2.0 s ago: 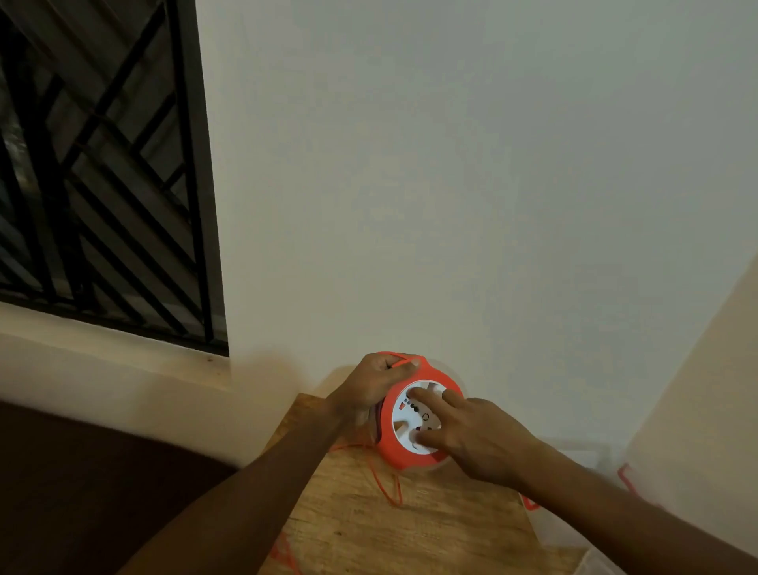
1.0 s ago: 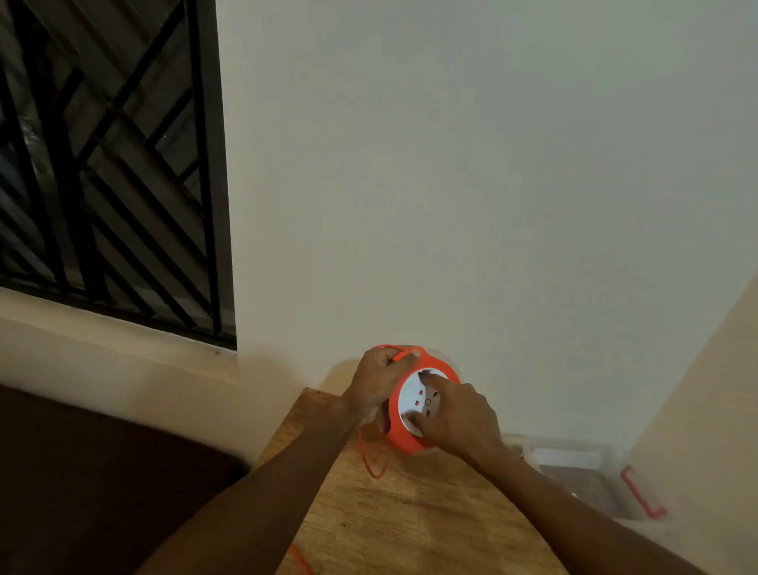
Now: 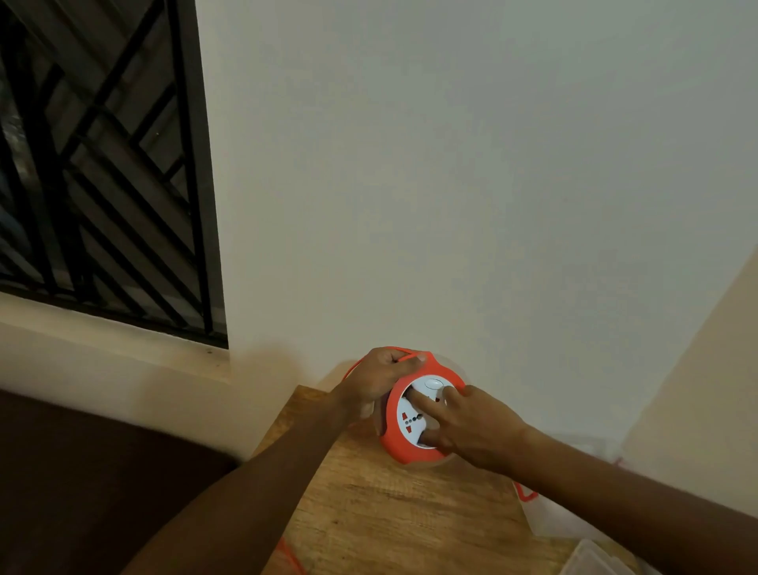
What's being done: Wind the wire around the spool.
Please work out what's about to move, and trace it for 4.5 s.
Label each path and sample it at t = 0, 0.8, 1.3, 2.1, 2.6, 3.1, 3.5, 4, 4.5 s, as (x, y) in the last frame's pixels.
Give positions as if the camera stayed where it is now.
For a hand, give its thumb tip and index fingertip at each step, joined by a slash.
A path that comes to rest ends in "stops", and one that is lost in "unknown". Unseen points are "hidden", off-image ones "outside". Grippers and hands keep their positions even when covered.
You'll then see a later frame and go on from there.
orange and white extension cord spool: (423, 409) (426, 398) (418, 411) (415, 395) (415, 396) (418, 399) (424, 389) (441, 386) (434, 397)
left hand: (422, 354)/(429, 365) (409, 349)/(418, 353) (408, 358)/(418, 364) (399, 346)/(408, 349) (397, 347)/(407, 353) (404, 347)/(413, 355) (405, 341)/(415, 348) (418, 339)/(426, 344) (421, 346)/(429, 351)
right hand: (457, 451)/(419, 430) (410, 410)/(439, 377) (451, 452)/(423, 435) (414, 418)/(395, 381) (431, 437)/(418, 406) (445, 446)/(409, 418) (413, 404)/(410, 354) (423, 384)/(444, 360) (468, 439)/(431, 413)

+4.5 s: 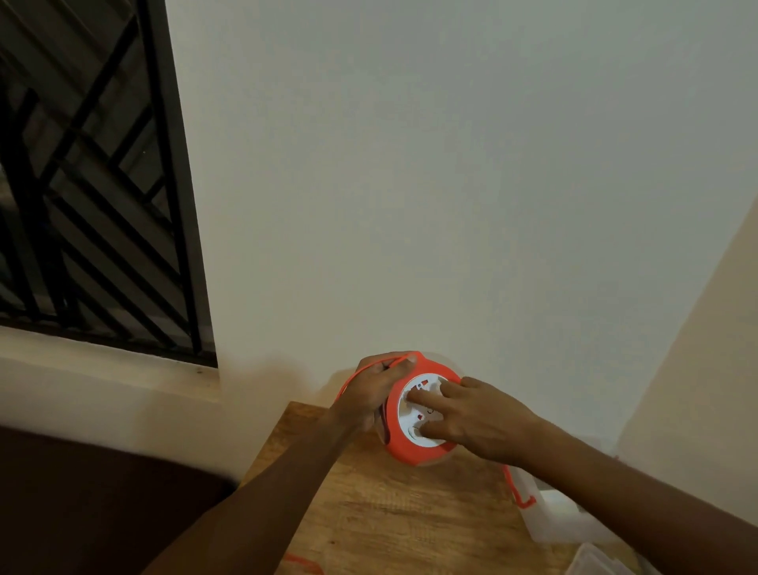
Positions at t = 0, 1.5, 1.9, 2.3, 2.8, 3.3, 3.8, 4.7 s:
orange and white extension cord spool: (424, 409) (412, 399) (410, 412) (404, 416) (411, 409) (404, 422) (399, 420) (412, 392)
left hand: (409, 357)/(417, 361) (396, 346)/(405, 350) (411, 361)/(416, 364) (406, 367)/(412, 371) (403, 355)/(410, 360) (402, 367)/(408, 374) (407, 368)/(407, 362) (397, 338)/(390, 328)
right hand: (460, 450)/(421, 425) (450, 446)/(419, 422) (452, 453)/(409, 439) (428, 446)/(382, 425) (418, 435)/(393, 382) (449, 480)/(430, 458) (412, 457)/(388, 431) (400, 406)/(396, 371)

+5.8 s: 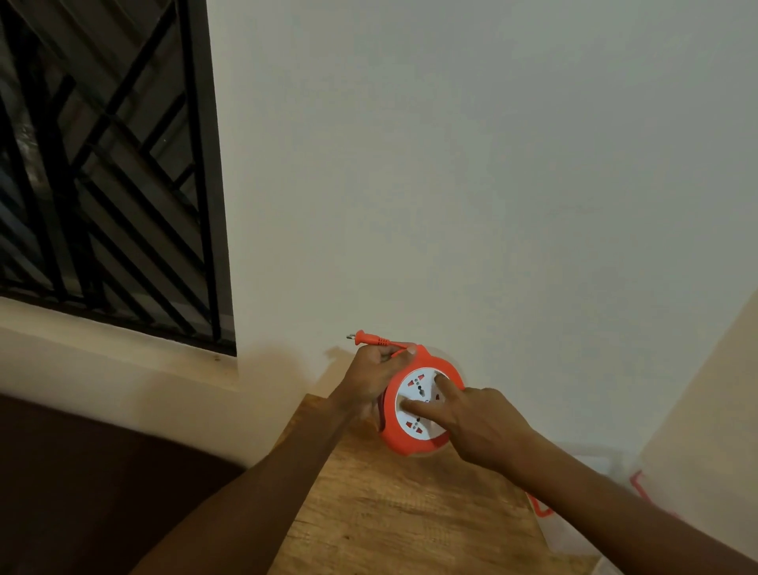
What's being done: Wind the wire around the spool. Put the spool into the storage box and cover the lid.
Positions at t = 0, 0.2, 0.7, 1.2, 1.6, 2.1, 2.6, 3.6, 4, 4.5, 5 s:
orange and white extension cord spool: (422, 402) (427, 406) (420, 399) (405, 418) (375, 445) (348, 477) (343, 472) (351, 473) stops
clear storage box with red latches: (586, 498) (586, 498) (586, 498) (586, 498) (586, 498) (586, 498) (586, 498) (606, 496) (521, 452) (460, 436) (449, 459)
clear plastic lid: (615, 572) (615, 572) (615, 572) (615, 572) (615, 572) (615, 572) (615, 572) outside outside (475, 564) outside
left hand: (410, 347)/(416, 352) (415, 352)/(421, 355) (403, 342)/(403, 336) (379, 370)/(386, 378) (353, 427)/(360, 424) (321, 467)/(329, 455) (391, 458)/(384, 439) (564, 506)/(542, 498) (467, 451)/(459, 445) (409, 436)/(403, 427) (405, 458)/(401, 448)
right hand: (441, 434)/(404, 396) (434, 435)/(401, 391) (407, 418)/(401, 366) (426, 428)/(428, 424) (396, 450)/(400, 449) (374, 484)/(387, 470) (428, 500)/(433, 486) outside outside outside outside

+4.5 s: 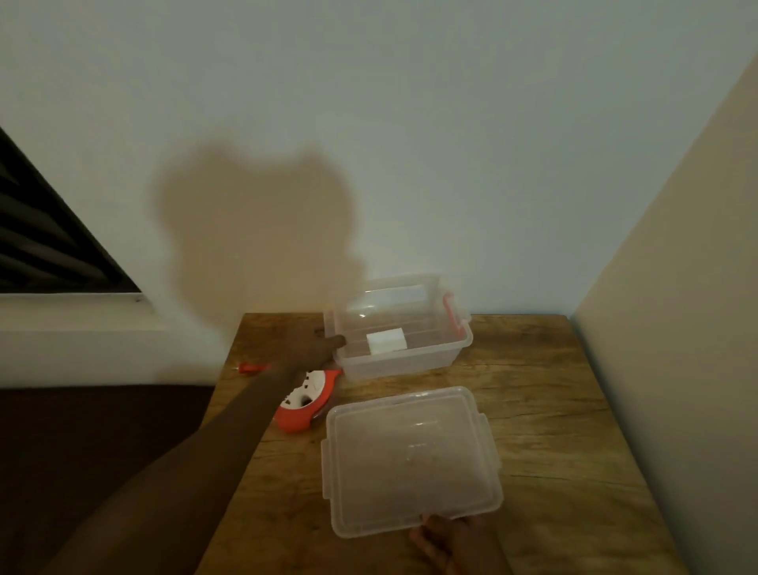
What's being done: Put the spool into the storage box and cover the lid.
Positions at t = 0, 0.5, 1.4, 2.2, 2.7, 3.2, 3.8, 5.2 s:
orange and white extension cord spool: (303, 394) (303, 394) (303, 394) (303, 394) (292, 392) (260, 398) (358, 337) (410, 362)
clear storage box with red latches: (398, 328) (390, 352) (399, 356) stops
clear plastic lid: (411, 460) (398, 485) (407, 487) (411, 468) stops
left hand: (343, 342)/(338, 333) (344, 364)/(341, 354) (350, 366)/(348, 354) (270, 347)/(258, 339) (277, 349)/(271, 352) (241, 372)/(239, 386) (340, 335)/(332, 311) (396, 370)/(385, 350)
right hand: (424, 509)/(444, 475) (405, 556)/(420, 521) (408, 553)/(421, 543) (332, 527)/(345, 513) (291, 406)/(308, 385) (255, 400)/(280, 387) (370, 335)/(386, 327) (423, 353)/(443, 328)

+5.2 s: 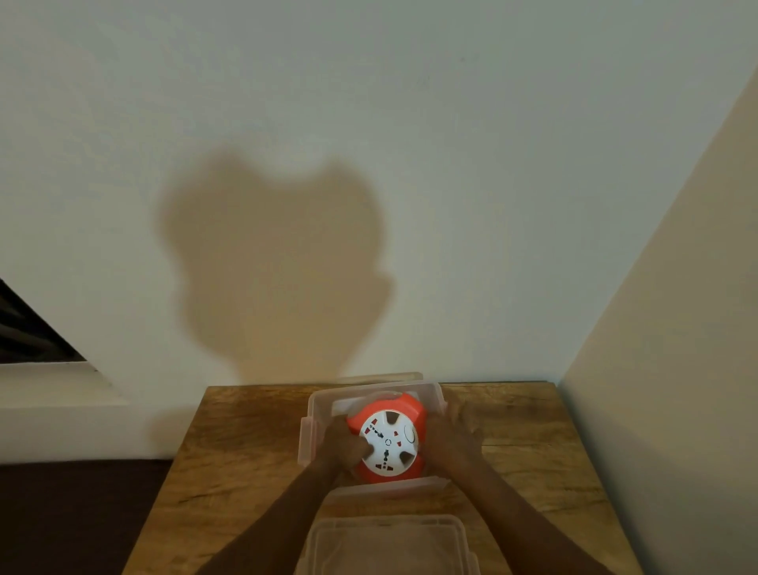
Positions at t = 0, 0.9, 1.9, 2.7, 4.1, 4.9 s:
clear plastic lid: (388, 550) (388, 550) (371, 411) (376, 437) (377, 436) (380, 441)
left hand: (373, 450)/(362, 423) outside/(292, 557) (291, 377)/(318, 384) (305, 446)/(305, 416) (297, 437)/(302, 427) (304, 430)/(324, 443)
right hand: (401, 434)/(424, 401) (469, 564)/(487, 547) (473, 368)/(448, 401) (445, 417)/(448, 407) (448, 410)/(436, 421) (445, 421)/(444, 420)

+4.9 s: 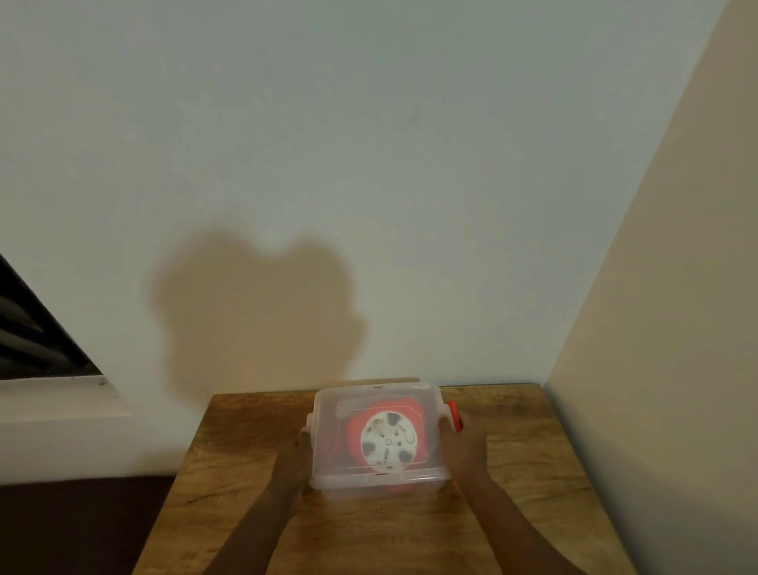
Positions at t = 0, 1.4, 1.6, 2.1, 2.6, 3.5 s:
orange and white extension cord spool: (387, 440) (387, 440) (387, 440) (399, 443) (510, 404) (513, 397)
clear storage box with red latches: (380, 443) (380, 443) (380, 443) (392, 446) (506, 409) (507, 398)
clear plastic lid: (380, 434) (380, 434) (380, 434) (391, 435) (508, 396) (511, 387)
left hand: (310, 427)/(328, 439) (324, 431)/(317, 427) (321, 430)/(321, 423) (332, 417)/(344, 417) (441, 393)/(459, 390) (448, 383)/(455, 389)
right hand: (440, 416)/(439, 416) (441, 421)/(438, 424) (440, 422)/(439, 422) (459, 421)/(462, 406) (578, 393)/(572, 381) (574, 378)/(572, 369)

